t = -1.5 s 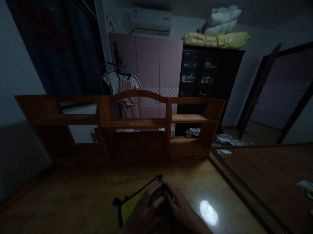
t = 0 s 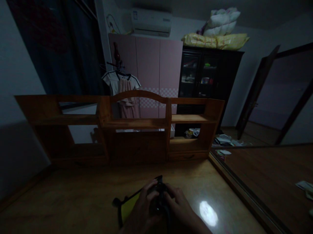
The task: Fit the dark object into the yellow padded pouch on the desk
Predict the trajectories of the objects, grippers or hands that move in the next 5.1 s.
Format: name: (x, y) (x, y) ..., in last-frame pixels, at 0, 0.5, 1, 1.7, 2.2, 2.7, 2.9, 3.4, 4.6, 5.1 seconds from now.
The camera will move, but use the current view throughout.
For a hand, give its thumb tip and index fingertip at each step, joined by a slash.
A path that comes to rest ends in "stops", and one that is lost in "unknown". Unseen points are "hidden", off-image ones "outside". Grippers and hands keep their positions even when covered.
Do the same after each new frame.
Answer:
left hand: (159, 209)/(160, 194) (159, 208)/(159, 192) (158, 204)/(158, 190) (158, 205)/(159, 191) (158, 205)/(159, 191) (155, 203)/(160, 193) (154, 203)/(161, 194) (154, 203)/(162, 195) (160, 217)/(166, 198) (158, 218)/(164, 192)
right hand: (165, 193)/(160, 185) (165, 192)/(160, 181) (165, 189)/(161, 181) (165, 190)/(160, 185) (165, 189)/(161, 182) (165, 189)/(161, 182) (165, 190)/(160, 182) (164, 191)/(161, 182) (166, 199)/(164, 184) (164, 200)/(161, 192)

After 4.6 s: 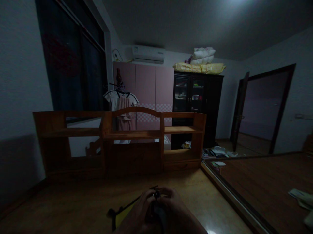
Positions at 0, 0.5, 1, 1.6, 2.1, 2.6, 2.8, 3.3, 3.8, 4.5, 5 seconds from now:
yellow cloth with black trim: (125, 216) (125, 217) outside outside outside outside outside outside outside outside outside
small dark glass cup: (154, 203) (153, 207) (152, 211) (152, 212) (153, 215) (153, 213) (153, 213) (153, 206) (152, 206) (153, 205) (154, 210)
left hand: (154, 220)/(159, 199) (152, 223)/(158, 194) (154, 225)/(158, 196) (153, 225)/(160, 198) (155, 228)/(161, 199) (155, 230)/(160, 201) (155, 226)/(161, 200) (156, 222)/(161, 201) (158, 222)/(160, 198) (156, 220)/(160, 197) (155, 227)/(161, 203)
right hand: (159, 201)/(157, 189) (158, 203)/(155, 197) (158, 202)/(158, 198) (158, 204)/(155, 199) (157, 205)/(155, 200) (157, 203)/(158, 202) (158, 200)/(158, 198) (156, 206)/(151, 195) (157, 200)/(153, 195) (159, 200)/(153, 194) (157, 205)/(151, 197)

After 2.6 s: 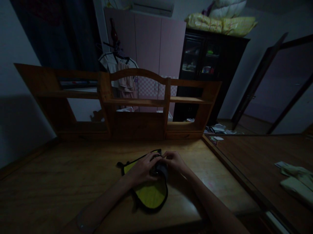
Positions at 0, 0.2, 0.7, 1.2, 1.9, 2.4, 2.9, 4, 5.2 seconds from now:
left hand: (158, 178)/(163, 159) (158, 175)/(164, 158) (160, 173)/(165, 159) (161, 173)/(163, 156) (159, 171)/(164, 156) (158, 176)/(164, 160) stops
right hand: (161, 160)/(161, 160) (161, 158)/(161, 157) (159, 162)/(155, 154) (161, 158)/(157, 154) (162, 158)/(157, 153) (160, 161)/(155, 155) (162, 164)/(157, 155) (161, 159)/(161, 158) (162, 164)/(155, 154)

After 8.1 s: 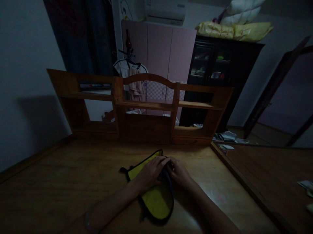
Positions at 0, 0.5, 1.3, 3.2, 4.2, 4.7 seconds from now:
left hand: (163, 181)/(170, 159) (163, 181)/(171, 163) (165, 182)/(167, 164) (166, 182)/(165, 164) (167, 177)/(163, 152) (167, 179)/(164, 154)

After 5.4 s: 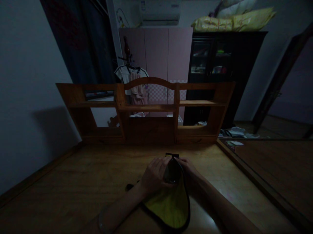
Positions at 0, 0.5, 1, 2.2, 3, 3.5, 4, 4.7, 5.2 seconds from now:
yellow cloth with black trim: (167, 198) (169, 197) (170, 196) (169, 196) (169, 195) (168, 193) (168, 197) (172, 183) (171, 186)
small dark glass cup: (171, 172) (171, 171) (168, 166) (168, 167) (168, 169) (166, 164) (170, 167) stops
left hand: (176, 184)/(172, 158) (176, 183)/(172, 159) (175, 178)/(168, 156) (175, 178)/(169, 157) (174, 180)/(169, 158) (172, 174)/(166, 153) (169, 173)/(178, 165) (168, 171)/(174, 159) (165, 169)/(171, 158)
right hand: (175, 159)/(172, 160) (175, 158)/(172, 159) (175, 159)/(171, 160) (175, 159)/(172, 161) (174, 162)/(172, 161) (174, 163)/(169, 160) (171, 166)/(167, 162) (175, 161)/(175, 157) (171, 164)/(169, 163)

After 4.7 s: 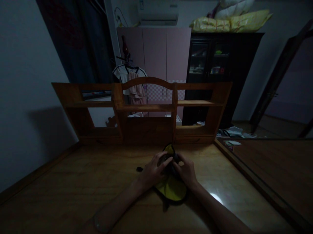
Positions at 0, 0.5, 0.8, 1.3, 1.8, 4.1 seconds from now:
small dark glass cup: (167, 162) (166, 165) (166, 166) (168, 167) (167, 169) (163, 171)
left hand: (166, 171)/(172, 159) (162, 169)/(168, 158) (163, 171)/(171, 159) (163, 176)/(173, 160) (167, 181)/(172, 161) unknown
right hand: (173, 161)/(173, 157) (169, 164)/(167, 163) (171, 165)/(168, 163) (172, 163)/(170, 162) (171, 164)/(168, 161) (171, 166)/(168, 165)

